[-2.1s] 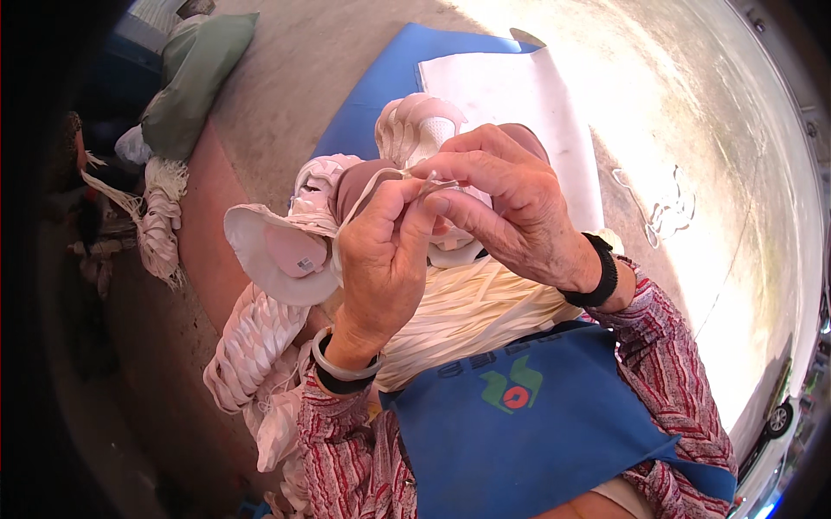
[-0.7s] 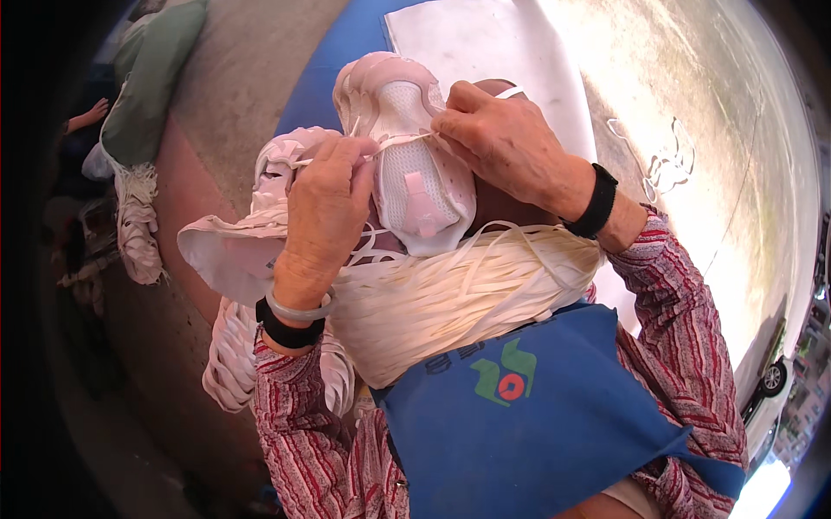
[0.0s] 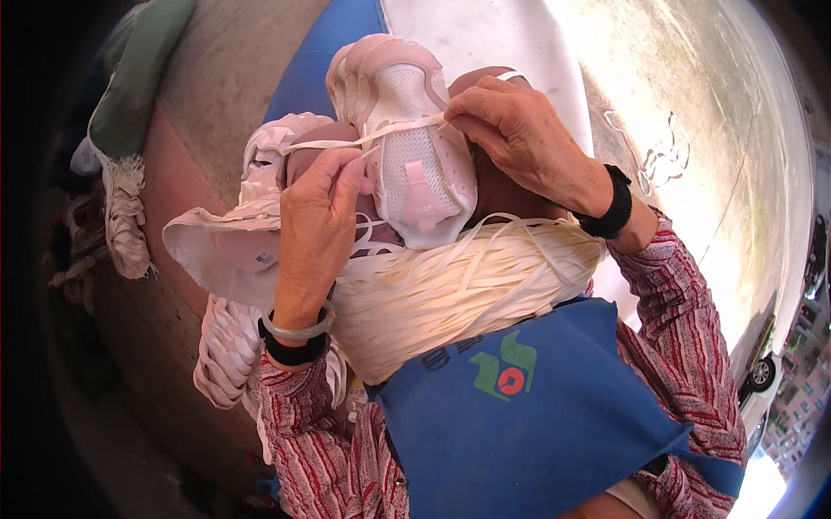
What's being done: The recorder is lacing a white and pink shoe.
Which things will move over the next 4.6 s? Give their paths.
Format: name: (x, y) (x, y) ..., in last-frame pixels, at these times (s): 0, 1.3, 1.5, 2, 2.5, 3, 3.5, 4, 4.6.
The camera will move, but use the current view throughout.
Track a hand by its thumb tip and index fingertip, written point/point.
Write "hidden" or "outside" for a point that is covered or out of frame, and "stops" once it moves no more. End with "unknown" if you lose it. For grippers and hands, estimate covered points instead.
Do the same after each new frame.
flat white shoelace: (405, 126) (407, 128) (403, 126) (417, 123) (436, 114) (440, 115) (397, 124) (407, 125) (448, 97)
white and pink shoe upper: (415, 149) (414, 146) (414, 144) (420, 150) (431, 148) (436, 147) (420, 150) (403, 146) (408, 138)
left hand: (361, 162)/(365, 157) (374, 127)/(369, 128) (368, 126)/(364, 128) (411, 139)/(379, 132) (423, 127)/(399, 125) (426, 147)/(414, 132) (397, 144)/(393, 131) (381, 170)/(365, 120) (366, 156)/(373, 115)
right hand: (460, 124)/(454, 115) (446, 117)/(455, 120) (441, 123)/(446, 117) (454, 165)/(464, 127) (454, 148)/(451, 127) (464, 150)/(444, 125) (433, 150)/(409, 127) (395, 198)/(403, 185) (395, 147)/(410, 141)

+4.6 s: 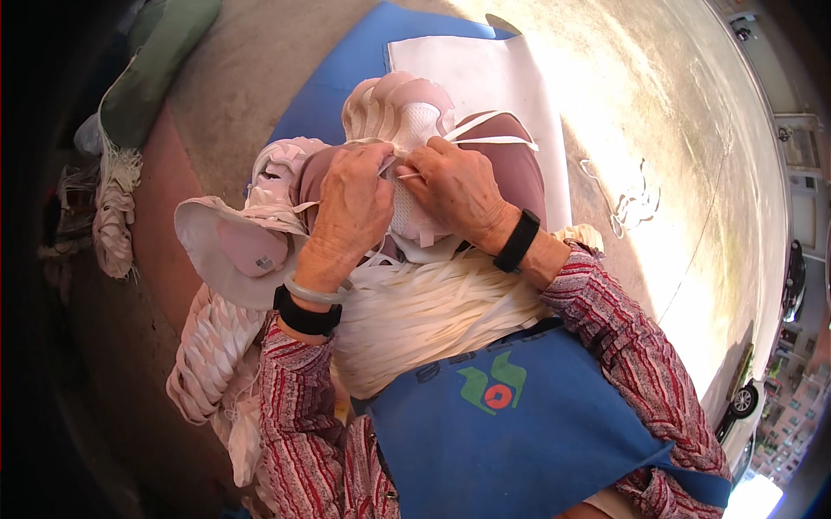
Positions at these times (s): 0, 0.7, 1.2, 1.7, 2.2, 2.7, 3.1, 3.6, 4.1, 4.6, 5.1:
flat white shoelace: (452, 134) (457, 135) (412, 150) (424, 257) (468, 211) (439, 195) (418, 201) (438, 229) (408, 217) (390, 192) (373, 159)
left hand: (376, 179)/(386, 143) (379, 164)/(389, 147) (387, 172)/(380, 152) (423, 175)/(447, 202) (562, 385)/(562, 370) (391, 154)/(389, 148) (363, 159)/(369, 164) (374, 164)/(380, 176) (416, 217)/(418, 229) (391, 208)/(392, 207) (322, 155)/(362, 172)
right hand: (402, 173)/(415, 170) (405, 170)/(425, 167) (423, 181)/(441, 185) (482, 429)/(498, 405) (463, 216)/(434, 238) (459, 275)/(461, 285) (466, 275)/(449, 286) (487, 329)/(469, 334) (471, 245)/(471, 223) (450, 182)/(445, 156) (451, 180)/(456, 164)

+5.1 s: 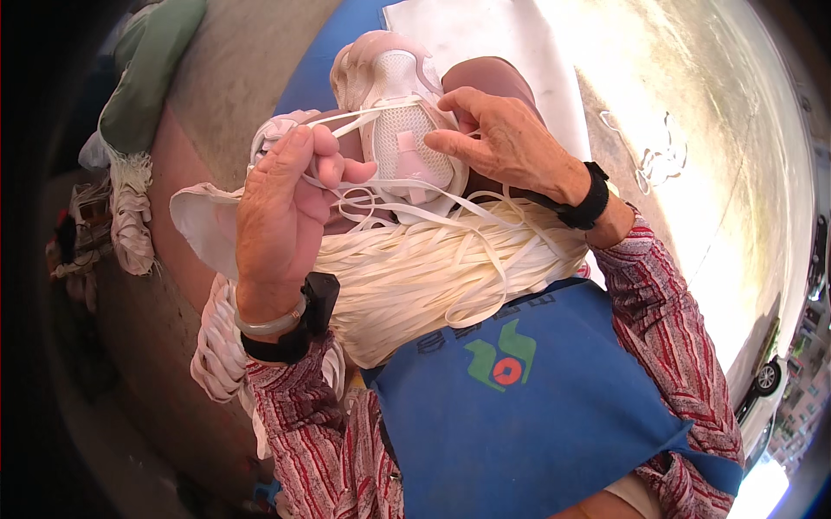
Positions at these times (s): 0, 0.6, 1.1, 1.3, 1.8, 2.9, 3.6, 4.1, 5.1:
flat white shoelace: (344, 125) (237, 128) (228, 135) (219, 155) (233, 153) (303, 114) (590, 35) (723, 37) (779, 95)
left hand: (292, 130)/(334, 138) (108, 190)/(117, 144) (91, 199)/(119, 151) (80, 222)/(132, 161) unknown
right hand: (443, 135)/(450, 118) (438, 183)/(415, 193) (449, 185)/(434, 181) (458, 164)/(444, 160) (421, 127)/(412, 106) (371, 129)/(383, 111) unknown

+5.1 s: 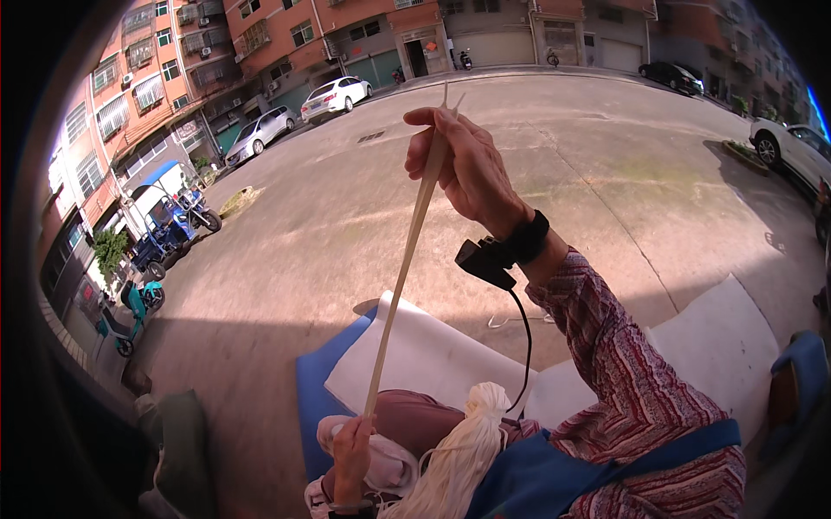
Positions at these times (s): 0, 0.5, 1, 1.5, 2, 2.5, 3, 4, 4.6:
flat white shoelace: (408, 253) (489, 359) (388, 454) (358, 465) (360, 461) (360, 456) (360, 454) (368, 443) (358, 445)
left hand: (367, 420)/(372, 417) (350, 449)/(379, 455) (365, 451)/(374, 450) (353, 473)/(353, 466) (358, 477)/(363, 472) (388, 474)/(389, 467) (353, 486)/(363, 482) unknown

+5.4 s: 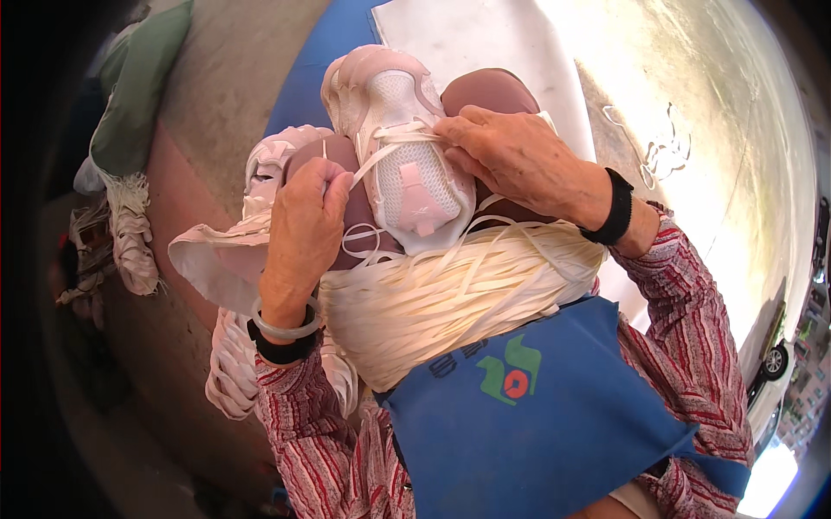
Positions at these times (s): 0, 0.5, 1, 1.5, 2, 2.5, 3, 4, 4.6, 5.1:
left hand: (346, 177)/(338, 182) (317, 164)/(316, 144) (345, 197)/(352, 197) (340, 186)/(351, 189) (355, 169)/(357, 168) (351, 158)/(355, 162) (360, 150)/(362, 157) (363, 141)/(364, 146) (366, 141)/(367, 143) (365, 136)/(365, 136)
right hand: (463, 152)/(461, 141) (534, 96)/(534, 90) (512, 178)/(520, 170) (505, 179)/(499, 169) (455, 123)/(452, 115) (450, 134)/(454, 124) (451, 136)/(463, 140) (451, 153)/(457, 134) (415, 176)/(423, 163) (406, 165)/(409, 152)

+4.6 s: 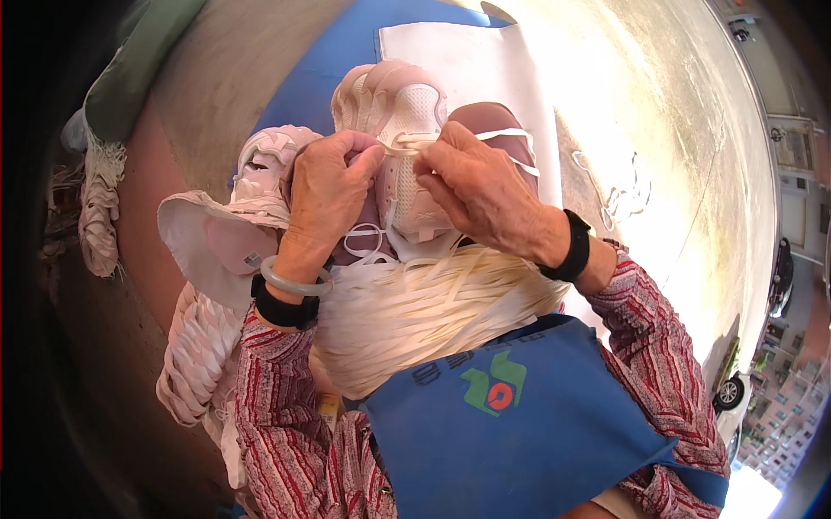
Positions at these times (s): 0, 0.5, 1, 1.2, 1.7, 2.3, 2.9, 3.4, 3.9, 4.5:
flat white shoelace: (408, 144) (408, 140) (419, 134) (417, 131) (427, 132) (414, 140) (459, 228) (479, 210) (450, 209) (433, 222)
left hand: (376, 148)/(373, 151) (377, 143)/(373, 144) (372, 136)/(370, 136) (369, 133)/(369, 138) (369, 141)/(366, 147) (376, 186)/(379, 205) (545, 332)/(532, 326) (487, 296)/(469, 300) (389, 147)/(384, 139) (408, 190)/(407, 208)
right hand: (424, 184)/(433, 173) (410, 176)/(414, 165) (396, 158)/(390, 149) (393, 155)/(388, 147) (391, 159)/(389, 156) (427, 195)/(439, 192) (509, 225)/(496, 259) (518, 253)/(500, 277) (474, 255)/(446, 286) (445, 329)/(448, 344)

